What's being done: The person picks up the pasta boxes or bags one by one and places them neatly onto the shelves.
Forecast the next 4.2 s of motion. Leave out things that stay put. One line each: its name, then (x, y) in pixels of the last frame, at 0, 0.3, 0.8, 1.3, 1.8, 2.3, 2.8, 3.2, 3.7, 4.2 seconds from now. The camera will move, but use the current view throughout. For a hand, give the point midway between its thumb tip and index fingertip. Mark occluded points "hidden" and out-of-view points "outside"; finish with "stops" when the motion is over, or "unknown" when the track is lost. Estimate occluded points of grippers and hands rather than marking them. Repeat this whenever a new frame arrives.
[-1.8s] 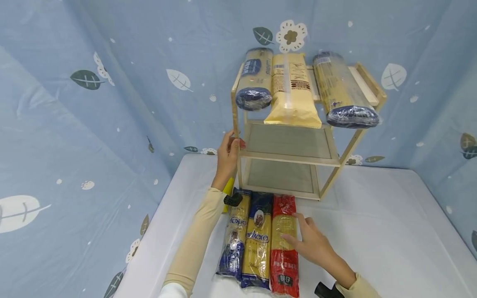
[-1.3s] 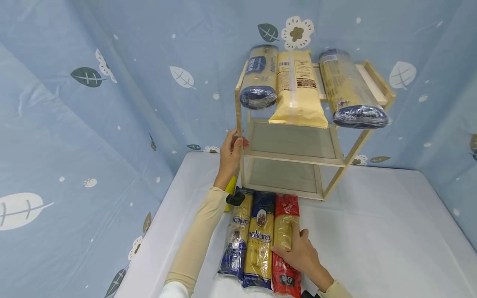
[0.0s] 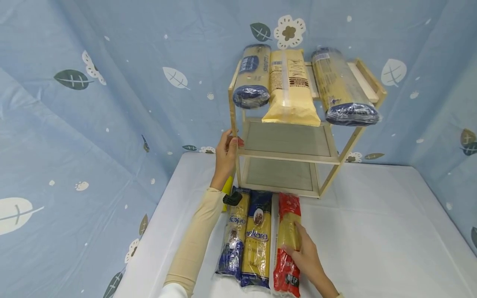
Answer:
red spaghetti bag: (288, 243) (290, 244) (295, 240) (302, 237) (310, 228) (316, 213) (320, 193) (320, 173) (320, 155) (315, 147)
right hand: (288, 235) (290, 236) (296, 233) (303, 229) (312, 219) (319, 206) (323, 188) (323, 164) (322, 145) (317, 135)

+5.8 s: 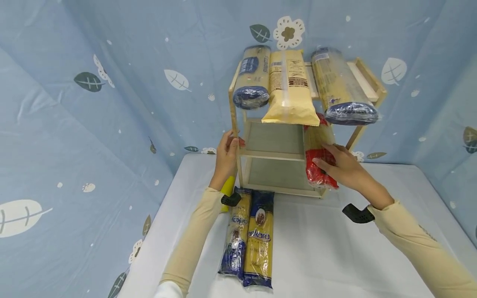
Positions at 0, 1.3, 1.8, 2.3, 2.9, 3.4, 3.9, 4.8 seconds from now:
navy and yellow Ankara spaghetti bag: (259, 238) (259, 238) (259, 238) (263, 240) (266, 241) (266, 240) (263, 237) (268, 233)
left hand: (237, 134) (255, 217) (265, 243) (276, 248) (277, 244) (273, 240) (266, 235) (268, 232)
right hand: (318, 152) (358, 122) stops

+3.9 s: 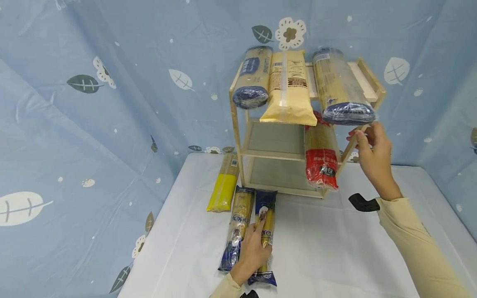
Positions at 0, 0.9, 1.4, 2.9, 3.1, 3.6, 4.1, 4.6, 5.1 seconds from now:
navy and yellow Ankara spaghetti bag: (263, 236) (267, 231) (268, 227) (271, 185) (273, 172) (277, 157) (284, 150) (288, 142) (291, 142)
left hand: (266, 234) (267, 230) (268, 226) (271, 183) (273, 171) (279, 153) (287, 140) (291, 134) (295, 135)

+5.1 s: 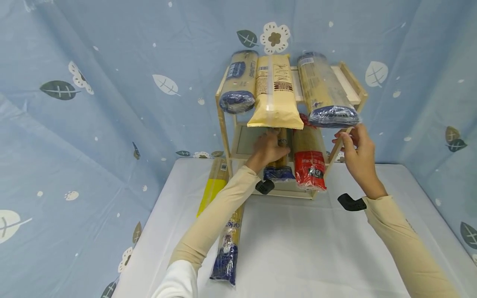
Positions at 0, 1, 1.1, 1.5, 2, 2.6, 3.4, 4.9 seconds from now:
left hand: (283, 138) (285, 144) (284, 144) (278, 151) (264, 160) (252, 176) (237, 199) (232, 229)

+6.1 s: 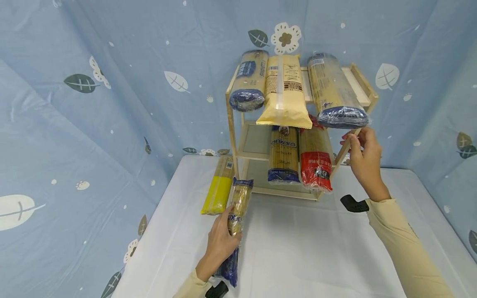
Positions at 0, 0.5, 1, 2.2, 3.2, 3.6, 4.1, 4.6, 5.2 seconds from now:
clear and blue Ankara spaghetti bag: (235, 229) (235, 226) (237, 217) (248, 169) (258, 150) (257, 148) stops
left hand: (234, 221) (237, 218) (240, 209) (249, 159) (263, 137) (263, 136) (266, 150) (265, 146) (265, 146)

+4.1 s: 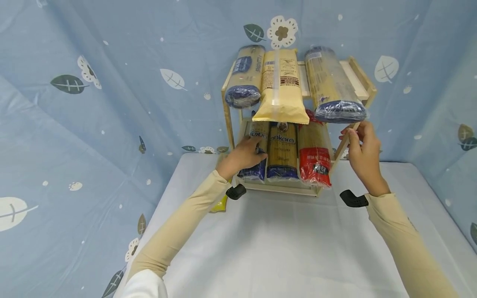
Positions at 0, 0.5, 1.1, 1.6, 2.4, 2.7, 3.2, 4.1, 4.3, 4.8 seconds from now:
left hand: (264, 147) (263, 143) (263, 143) (263, 143) (245, 148) (232, 155) (224, 169) (221, 187) stops

